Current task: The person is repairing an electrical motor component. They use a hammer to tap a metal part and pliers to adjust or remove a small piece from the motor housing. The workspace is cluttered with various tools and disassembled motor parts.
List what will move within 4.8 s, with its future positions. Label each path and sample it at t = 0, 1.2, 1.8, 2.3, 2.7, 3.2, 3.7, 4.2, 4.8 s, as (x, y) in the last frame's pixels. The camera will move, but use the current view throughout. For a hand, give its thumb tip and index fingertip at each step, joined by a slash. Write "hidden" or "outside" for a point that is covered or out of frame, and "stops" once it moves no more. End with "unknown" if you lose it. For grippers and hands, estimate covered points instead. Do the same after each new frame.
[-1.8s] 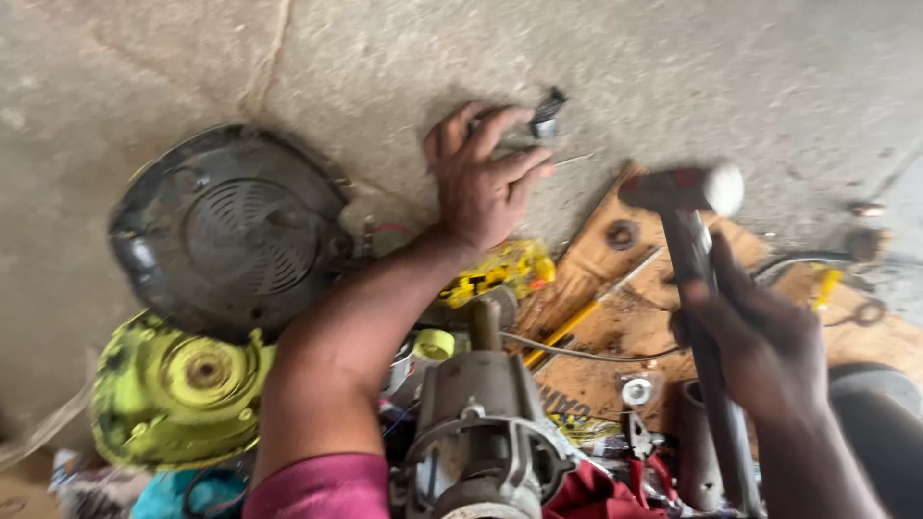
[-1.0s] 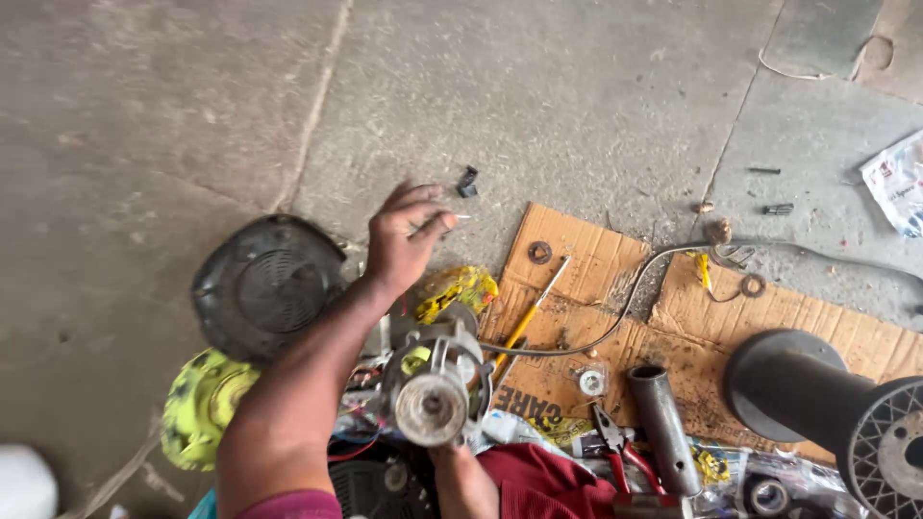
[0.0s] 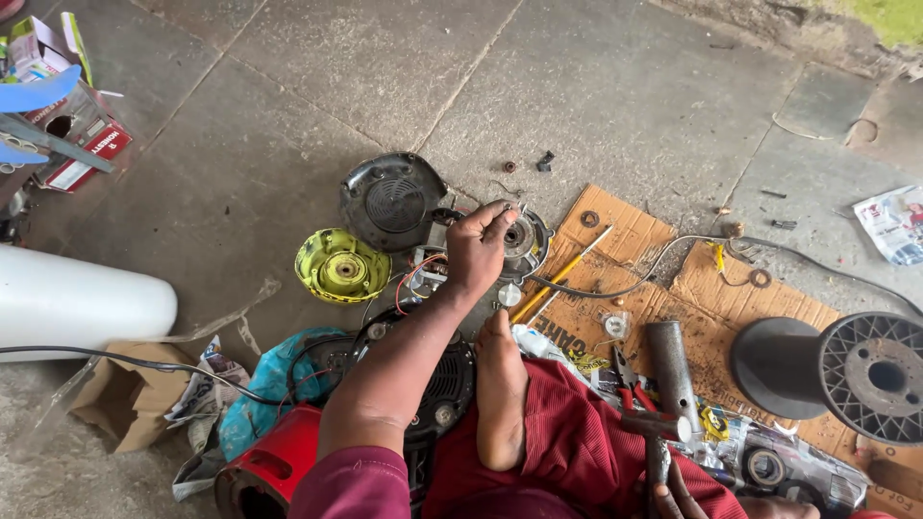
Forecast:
metal hammer: (658, 469) (637, 360) (590, 311) (599, 295) (598, 290) (596, 283) (581, 310) (602, 317) (626, 338)
thin metal nail: (515, 209) (526, 208) (530, 215) (529, 216) (532, 208) (538, 207) (534, 212) stops
left hand: (513, 215)/(513, 204) (521, 219)/(526, 208) (523, 221)/(527, 211) (521, 221)/(530, 213) (521, 220)/(527, 208) (529, 218)/(536, 208) (528, 226)/(532, 215) (534, 228)/(534, 214) (553, 258)/(520, 194)
right hand: (667, 483)/(665, 455) (622, 372)/(637, 324) (577, 301)/(594, 256) (584, 300)/(603, 254) (583, 301)/(601, 254) (583, 297)/(603, 247) (575, 300)/(592, 252) (599, 317)/(620, 269) (619, 332)/(644, 291)

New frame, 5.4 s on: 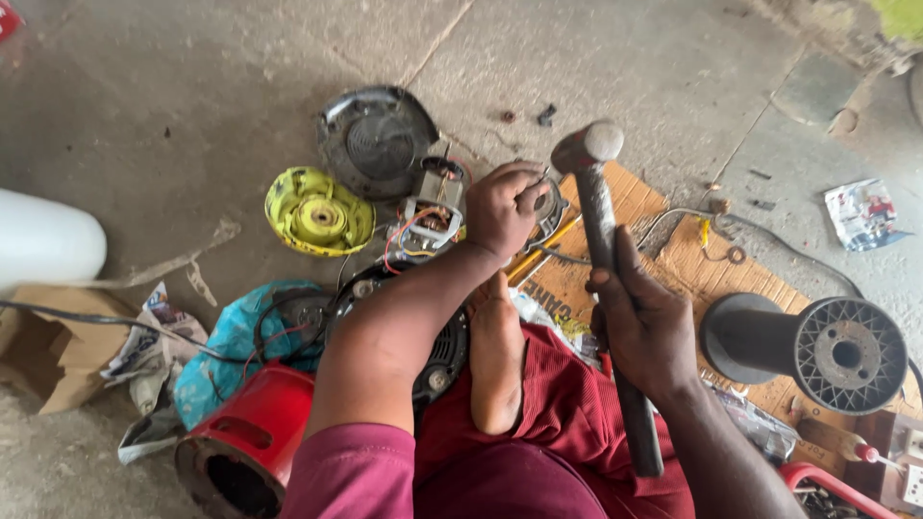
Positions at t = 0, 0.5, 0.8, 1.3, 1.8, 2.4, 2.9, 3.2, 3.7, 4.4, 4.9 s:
metal hammer: (611, 285) (602, 261) (643, 232) (637, 232) (593, 284) (623, 236) (642, 237) (609, 285) (614, 260) (600, 281) (631, 272)
left hand: (539, 185)/(538, 178) (537, 184)/(536, 180) (535, 183)/(534, 178) (535, 183)/(533, 177) (532, 184)/(529, 180) (532, 182)/(531, 178) (531, 180)/(532, 174) (530, 182)/(530, 173) (530, 181)/(529, 175) (529, 182)/(531, 174) (551, 212)/(519, 153)
right hand: (597, 282)/(616, 238) (594, 266)/(612, 216) (624, 255)/(642, 208) (617, 255)/(647, 199) (599, 262)/(608, 227) (620, 258)/(637, 207) (634, 262)/(661, 208) (593, 262)/(606, 222) (613, 261)/(627, 215) (593, 273)/(601, 248) (630, 270)/(652, 224)

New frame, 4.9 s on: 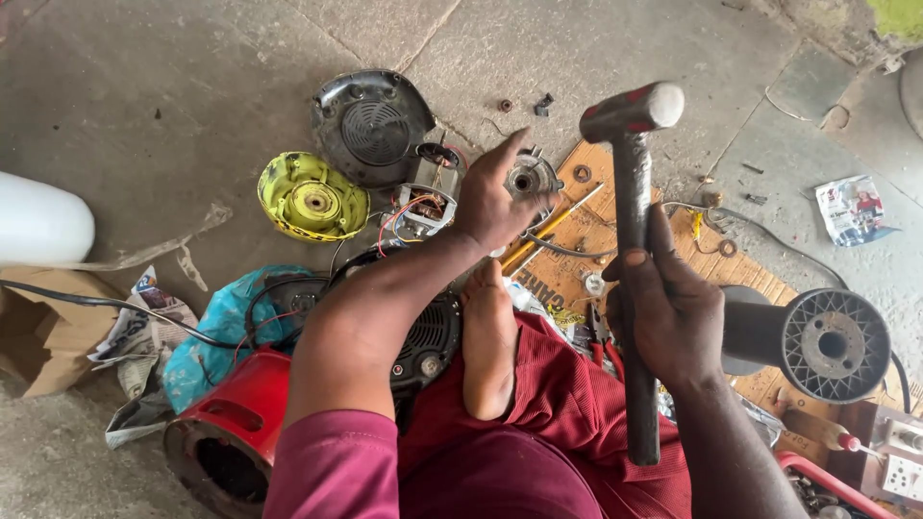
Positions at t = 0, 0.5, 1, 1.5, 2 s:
metal hammer: (635, 259) (615, 253) (630, 228) (632, 217) (595, 245)
right hand: (635, 257)/(657, 212) (606, 260)/(636, 212) (620, 248)/(645, 196) (615, 245)/(637, 199) (585, 253)/(613, 202)

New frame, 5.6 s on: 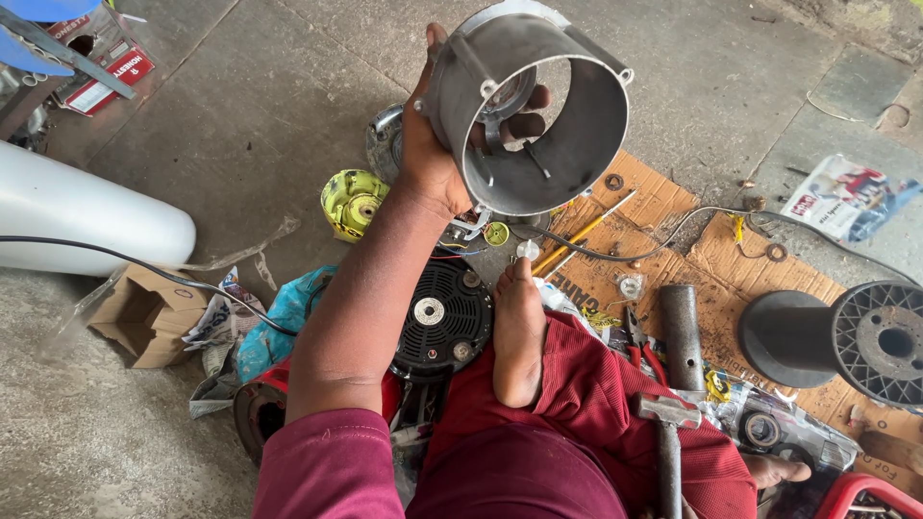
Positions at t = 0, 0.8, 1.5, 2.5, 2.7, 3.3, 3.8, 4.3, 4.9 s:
metal hammer: (669, 461) (667, 457) (672, 494) stops
grey metal motor housing: (531, 112) (574, 209) (562, 289) (566, 298) (567, 299) (549, 287) (540, 292) (538, 299) (557, 290)
red-handled pliers: (640, 350) (640, 350) (640, 350) (647, 343) (667, 324) (648, 329) (604, 322) (593, 308) (596, 314)
left hand: (425, 40)/(522, 55) (554, 230)/(551, 152) (534, 327)/(577, 261) unknown

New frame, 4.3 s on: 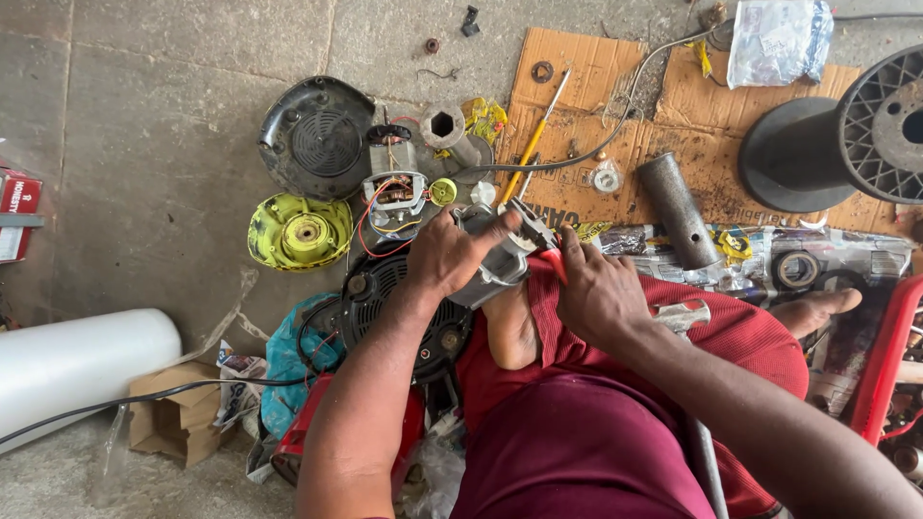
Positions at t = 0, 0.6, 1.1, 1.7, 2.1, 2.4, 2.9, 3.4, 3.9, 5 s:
grey metal motor housing: (490, 259) (499, 251) (507, 236) (498, 256) (510, 238) (504, 248) (478, 285) (479, 284) (478, 286) (464, 276)
red-handled pliers: (548, 248) (554, 254) (572, 248) (552, 244) (602, 260) (789, 239) (751, 282) (750, 288) (747, 289) (757, 289)
left hand: (506, 222)/(444, 206) (528, 285)/(473, 215) (546, 281)/(478, 204) (534, 271)/(480, 209) (544, 266)/(474, 197) (535, 290)/(483, 209) (497, 333)/(445, 237) (495, 340)/(445, 232) (503, 335)/(449, 249) (402, 266)/(484, 226)
right hand: (574, 284)/(575, 228) (577, 299)/(577, 257) (594, 302)/(596, 273) (590, 300)/(582, 218) (629, 307)/(627, 260) (778, 324)/(767, 287) (731, 307)/(729, 313) (730, 311)/(719, 315) (729, 312)/(718, 317) (736, 326)/(719, 316)

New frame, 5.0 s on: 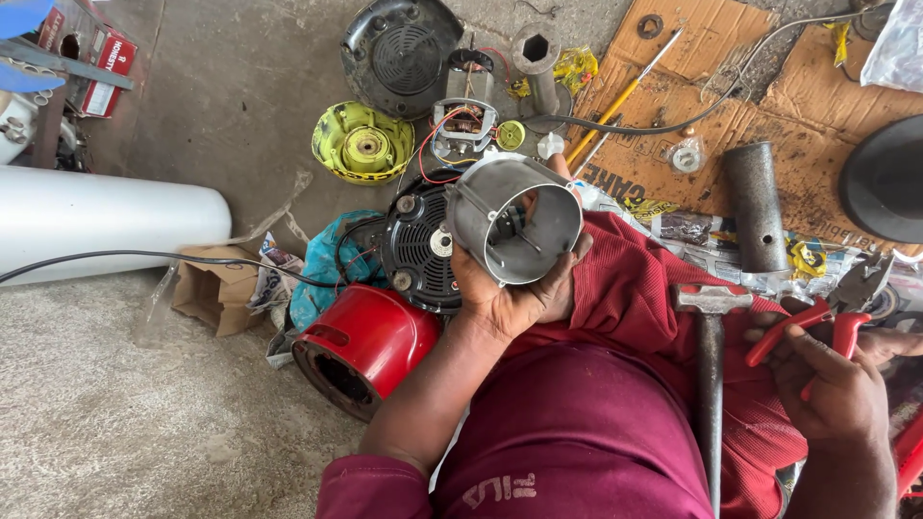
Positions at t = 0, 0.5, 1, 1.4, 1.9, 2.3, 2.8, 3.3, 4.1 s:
grey metal motor housing: (515, 221) (513, 221) (510, 224) (507, 225) (515, 225) (554, 231) (556, 211) (540, 201) (534, 82)
left hand: (455, 197)/(549, 173) (454, 204)/(549, 177) (446, 213)/(540, 174) (441, 212)/(538, 176) (518, 272)/(489, 205) (566, 270)/(526, 199) (569, 230)/(524, 182) (549, 217)/(508, 171) (542, 102)/(500, 63)
right hand: (793, 345)/(777, 330) (795, 347)/(781, 333) (788, 354)/(778, 334) (794, 347)/(781, 331) (800, 333)/(777, 324) (809, 332)/(785, 321) (809, 337)/(790, 326) (815, 335)/(791, 327) (807, 344)/(781, 336)

